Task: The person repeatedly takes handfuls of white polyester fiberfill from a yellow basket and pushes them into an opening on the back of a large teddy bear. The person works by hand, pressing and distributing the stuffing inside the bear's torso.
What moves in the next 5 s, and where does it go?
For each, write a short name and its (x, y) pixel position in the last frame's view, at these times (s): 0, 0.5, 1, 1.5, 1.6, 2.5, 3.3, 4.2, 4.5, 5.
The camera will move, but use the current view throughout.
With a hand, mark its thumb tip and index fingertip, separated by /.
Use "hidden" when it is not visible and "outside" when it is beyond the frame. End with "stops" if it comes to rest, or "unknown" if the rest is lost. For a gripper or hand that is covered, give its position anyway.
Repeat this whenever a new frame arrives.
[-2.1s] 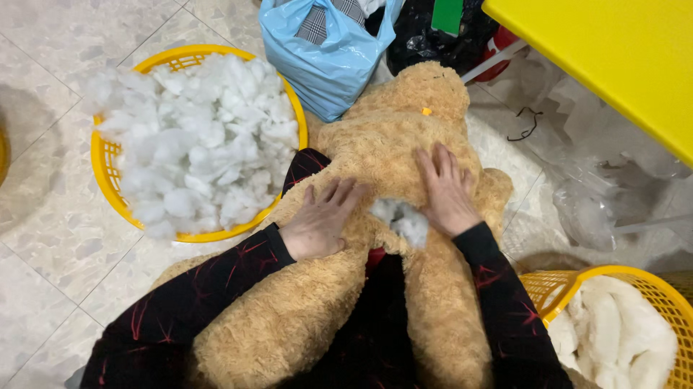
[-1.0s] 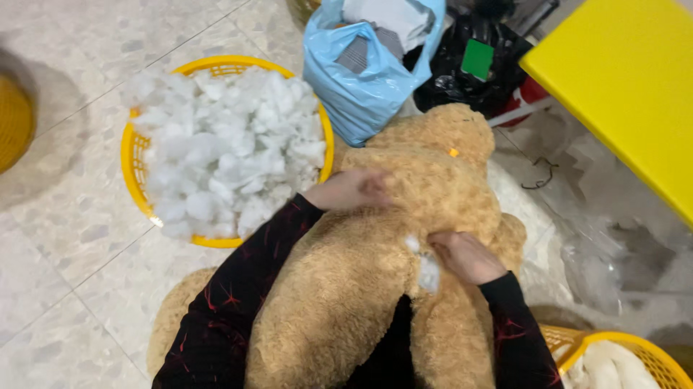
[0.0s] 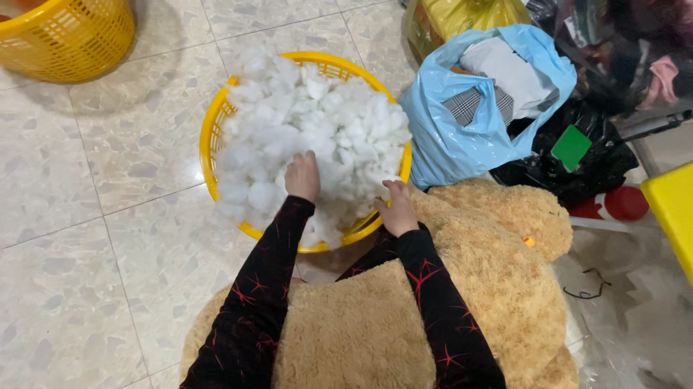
large tan teddy bear: (460, 290) (460, 290) (460, 290) (477, 288) (485, 286) (494, 307) (486, 300) stops
handful of white fiberfill: hidden (365, 152) (579, 291) (574, 383) (529, 368) hidden hidden hidden hidden hidden
handful of white fiberfill: hidden hidden hidden hidden hidden hidden hidden (339, 150) (393, 146) (423, 179)
left hand: (309, 165)/(310, 162) (344, 161)/(355, 141) (514, 312)/(553, 272) (479, 337)/(515, 327) (473, 323)/(512, 319) (508, 374)/(527, 373) (322, 159)/(324, 150) (331, 164)/(325, 153) (343, 152)/(346, 142) (411, 189)/(438, 168)
right hand: (377, 203)/(385, 182) (399, 164)/(401, 138) (579, 291)/(592, 274) (554, 374)/outside (503, 372)/(542, 385) outside/(494, 369) (405, 308)/(412, 272) (409, 297)/(419, 260) (419, 286)/(435, 244) (409, 195)/(432, 155)

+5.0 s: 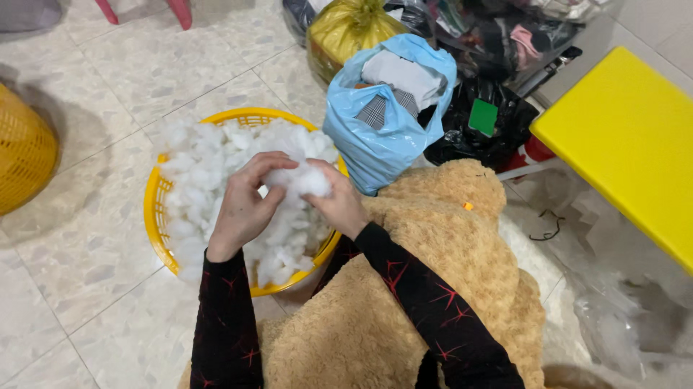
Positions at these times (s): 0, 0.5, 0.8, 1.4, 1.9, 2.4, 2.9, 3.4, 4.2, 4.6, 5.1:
large tan teddy bear: (422, 254) (422, 254) (445, 286) (451, 275) (445, 273) (437, 280) (422, 273) (411, 263) (433, 271) (451, 289) (452, 295)
handful of white fiberfill: (300, 178) (463, 211) (532, 290) (441, 297) (437, 299) (435, 304) hidden hidden hidden hidden hidden
handful of white fiberfill: hidden hidden hidden hidden hidden hidden hidden hidden (408, 198) (496, 327) (463, 343)
left hand: (283, 189)/(297, 164) (456, 273)/(450, 173) (441, 308)/(441, 311) (424, 299)/(462, 285) (428, 339)/(422, 328) (424, 352)/(429, 340) (292, 196)/(291, 179) (264, 189)/(265, 186) (377, 195)/(382, 188) (484, 366)/(484, 356) (448, 384)/(457, 371)
right hand: (302, 197)/(309, 158) (471, 241)/(473, 208) (540, 316)/(548, 298) (433, 321)/(449, 316) (485, 324)/(495, 316) (437, 315)/(456, 282) (461, 308)/(471, 252) (438, 289)/(454, 254) (494, 320)/(507, 318) (502, 349)/(504, 319) (506, 363)/(491, 339)

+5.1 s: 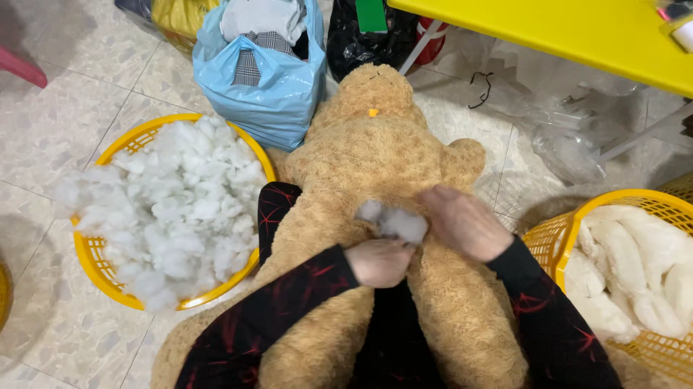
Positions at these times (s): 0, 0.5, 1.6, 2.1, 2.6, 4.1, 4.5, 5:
large tan teddy bear: (374, 189) (375, 186) (340, 187) (340, 187) (340, 187) (349, 163) (359, 178) (362, 178)
handful of white fiberfill: hidden hidden hidden hidden (162, 175) (371, 184) (376, 201) (377, 201)
left hand: (400, 265)/(409, 250) (363, 222)/(372, 207) (204, 189)/(209, 182) (209, 193)/(210, 191) (130, 172)/(131, 169) (333, 200)/(343, 186) (337, 208)/(340, 173) (337, 206)/(342, 186)
right hand: (437, 222)/(419, 208) (398, 217)/(403, 215) (386, 192)/(370, 175) (383, 208)/(369, 192) (347, 189)/(336, 175) (369, 197)/(383, 176) (386, 231)/(379, 211) (396, 234)/(383, 211)

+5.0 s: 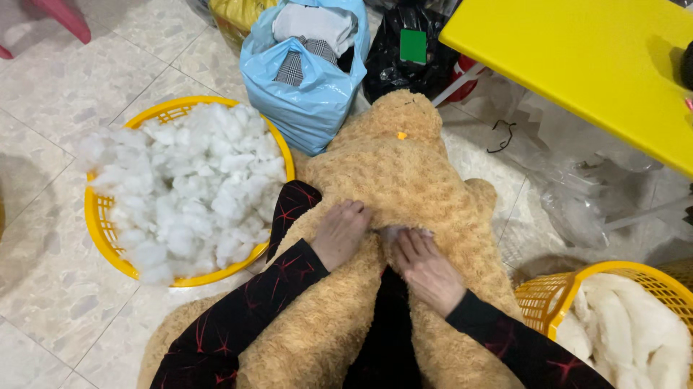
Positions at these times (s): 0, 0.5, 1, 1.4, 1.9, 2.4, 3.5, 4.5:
large tan teddy bear: (388, 207) (372, 211) (369, 206) (369, 206) (369, 206) (369, 206) (390, 192) (391, 204)
handful of white fiberfill: hidden hidden hidden hidden (221, 165) (226, 171) (417, 222) (395, 227)
left hand: (362, 230)/(371, 212) (319, 191)/(323, 184) (255, 212)/(254, 196) (211, 191)/(191, 182) (195, 161)/(199, 159) (193, 157)/(198, 160) (379, 218)/(379, 200) (375, 217)/(375, 208)
right hand: (411, 269)/(402, 243) (428, 268)/(392, 245) (349, 251)/(330, 233) (377, 236)/(367, 222) (249, 204)/(230, 138) (232, 170)/(223, 153) (427, 227)/(437, 197) (412, 260)/(396, 230)

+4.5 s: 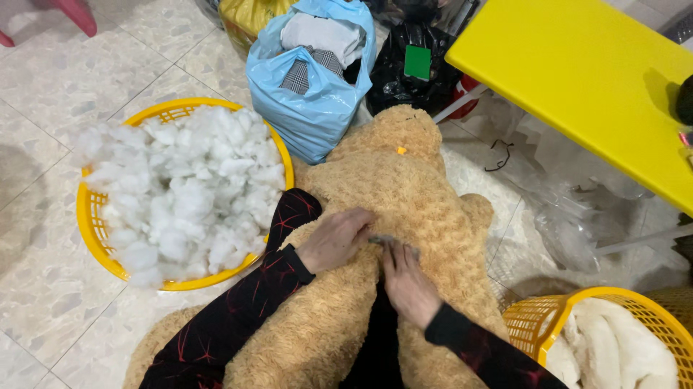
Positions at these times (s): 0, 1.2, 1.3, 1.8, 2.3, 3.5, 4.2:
large tan teddy bear: (384, 218) (357, 218) (357, 218) (388, 227) (407, 230) (347, 233) (347, 233)
handful of white fiberfill: hidden (157, 186) (148, 183) (371, 175) (421, 253) hidden hidden
left hand: (368, 232)/(368, 223) (144, 184)/(142, 178) (135, 180)/(135, 170) (361, 177)/(370, 157) (433, 282)/(443, 257) (235, 199)/(234, 194) (300, 170)/(300, 168)
right hand: (403, 276)/(388, 244) (402, 230)/(393, 213) (401, 231)/(393, 216) (429, 261)/(442, 243) (470, 250)/(476, 242) (431, 264)/(422, 255) (398, 230)/(400, 194)

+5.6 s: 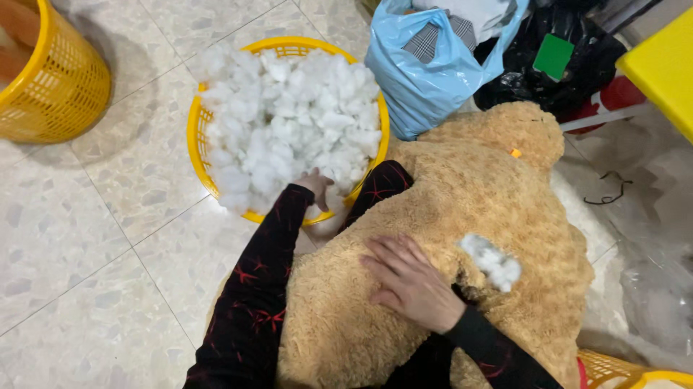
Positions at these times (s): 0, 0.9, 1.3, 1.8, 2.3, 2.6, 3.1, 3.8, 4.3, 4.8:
large tan teddy bear: (455, 227) (455, 227) (455, 227) (455, 227) (469, 219) (470, 221) (471, 219) (450, 219) stops
handful of white fiberfill: hidden (294, 116) (330, 103) (462, 136) (494, 271) (454, 264) hidden hidden hidden hidden
left hand: (323, 212)/(330, 185) (285, 102)/(288, 96) (312, 86)/(317, 75) (455, 189)/(474, 147) (452, 230)/(454, 217) (460, 229)/(461, 224) (457, 269)/(499, 245) (313, 179)/(320, 166) (283, 170)/(284, 172) (288, 138)/(290, 122)
right hand: (374, 293)/(371, 251) (383, 272)/(381, 234) (406, 107)/(395, 108) (471, 157)/(473, 127) (505, 268)/(497, 257) (470, 270)/(468, 242) (468, 285)/(468, 255) (377, 228)/(374, 199) (333, 195)/(335, 170) (332, 158)/(365, 90)

